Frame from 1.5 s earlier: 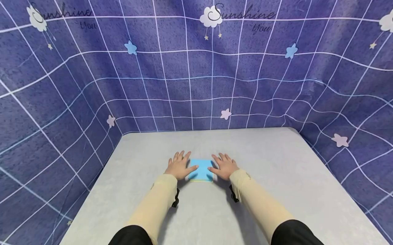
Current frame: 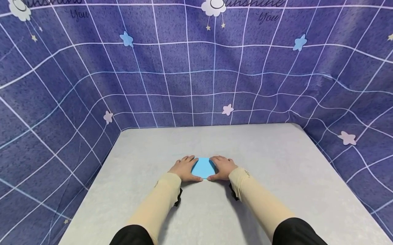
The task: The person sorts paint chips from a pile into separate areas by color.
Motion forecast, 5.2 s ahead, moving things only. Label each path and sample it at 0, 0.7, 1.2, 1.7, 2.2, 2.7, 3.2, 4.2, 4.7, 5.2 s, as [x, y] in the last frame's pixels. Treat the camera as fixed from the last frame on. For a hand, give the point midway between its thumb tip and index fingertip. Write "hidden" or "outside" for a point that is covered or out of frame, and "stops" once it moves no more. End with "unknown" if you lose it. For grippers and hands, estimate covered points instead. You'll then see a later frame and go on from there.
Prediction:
blue square paint chip: [203, 168] [204, 166] [204, 167] [204, 166] [208, 167] [216, 166] [228, 168] [247, 171] [246, 173] [243, 172]
left hand: [196, 168] [197, 166] [198, 167] [197, 166] [200, 168] [208, 167] [219, 167] [238, 170] [236, 170] [217, 165]
right hand: [205, 168] [203, 168] [202, 167] [203, 167] [209, 167] [216, 166] [226, 166] [243, 169] [243, 172] [229, 167]

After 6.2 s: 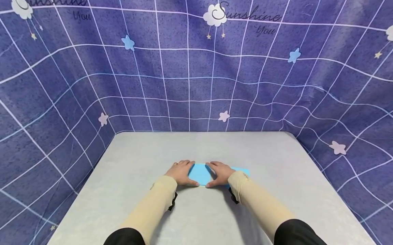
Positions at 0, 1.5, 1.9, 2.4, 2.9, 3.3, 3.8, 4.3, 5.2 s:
blue square paint chip: [200, 174] [203, 172] [213, 173] [222, 172] [228, 173] [233, 173] [239, 175] [244, 178] [237, 179]
left hand: [193, 172] [196, 171] [205, 172] [213, 172] [218, 172] [224, 172] [229, 173] [235, 177] [205, 171]
right hand: [202, 174] [203, 172] [212, 172] [220, 172] [226, 173] [231, 173] [237, 175] [242, 179] [225, 172]

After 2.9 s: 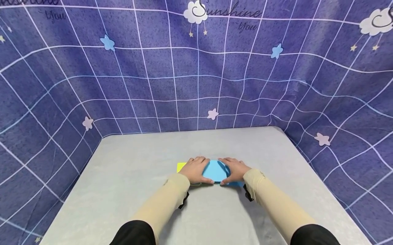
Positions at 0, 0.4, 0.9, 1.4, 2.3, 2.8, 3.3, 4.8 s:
blue square paint chip: [216, 171] [221, 171] [227, 173] [232, 175] [224, 177] stops
left hand: [208, 171] [214, 170] [219, 171] [224, 175] [195, 170] [183, 173] stops
right hand: [215, 171] [221, 171] [226, 173] [232, 176] [215, 170] [194, 171] [190, 174] [189, 173]

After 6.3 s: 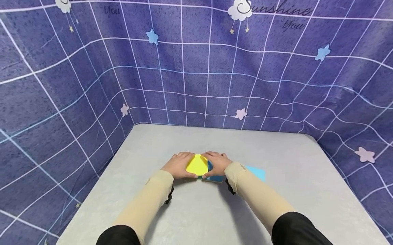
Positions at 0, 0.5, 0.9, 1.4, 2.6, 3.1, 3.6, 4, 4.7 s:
yellow square paint chip: [197, 165] [184, 169] [177, 172] [175, 174] [172, 173] stops
left hand: [192, 165] [180, 169] [172, 171] [172, 172] [207, 169] stops
right hand: [197, 166] [184, 170] [176, 172] [173, 173] [209, 169] stops

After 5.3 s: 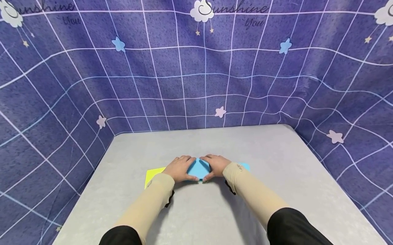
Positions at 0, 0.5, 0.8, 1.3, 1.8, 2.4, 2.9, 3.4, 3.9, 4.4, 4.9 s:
blue square paint chip: [199, 169] [202, 169] [206, 169] [214, 169] [232, 171] [241, 173] stops
right hand: [197, 169] [199, 168] [203, 168] [211, 169] [227, 170] [235, 173] [229, 171] [208, 170] [199, 172] stops

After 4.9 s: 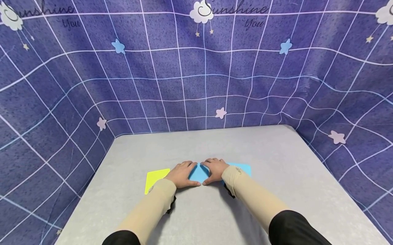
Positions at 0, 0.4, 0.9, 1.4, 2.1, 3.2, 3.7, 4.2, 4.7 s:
blue square paint chip: [199, 174] [199, 173] [201, 172] [205, 172] [216, 172] [234, 172] [237, 174] [236, 175] [233, 174]
right hand: [198, 173] [197, 172] [200, 172] [203, 171] [214, 171] [232, 171] [235, 173] [233, 173] [222, 170]

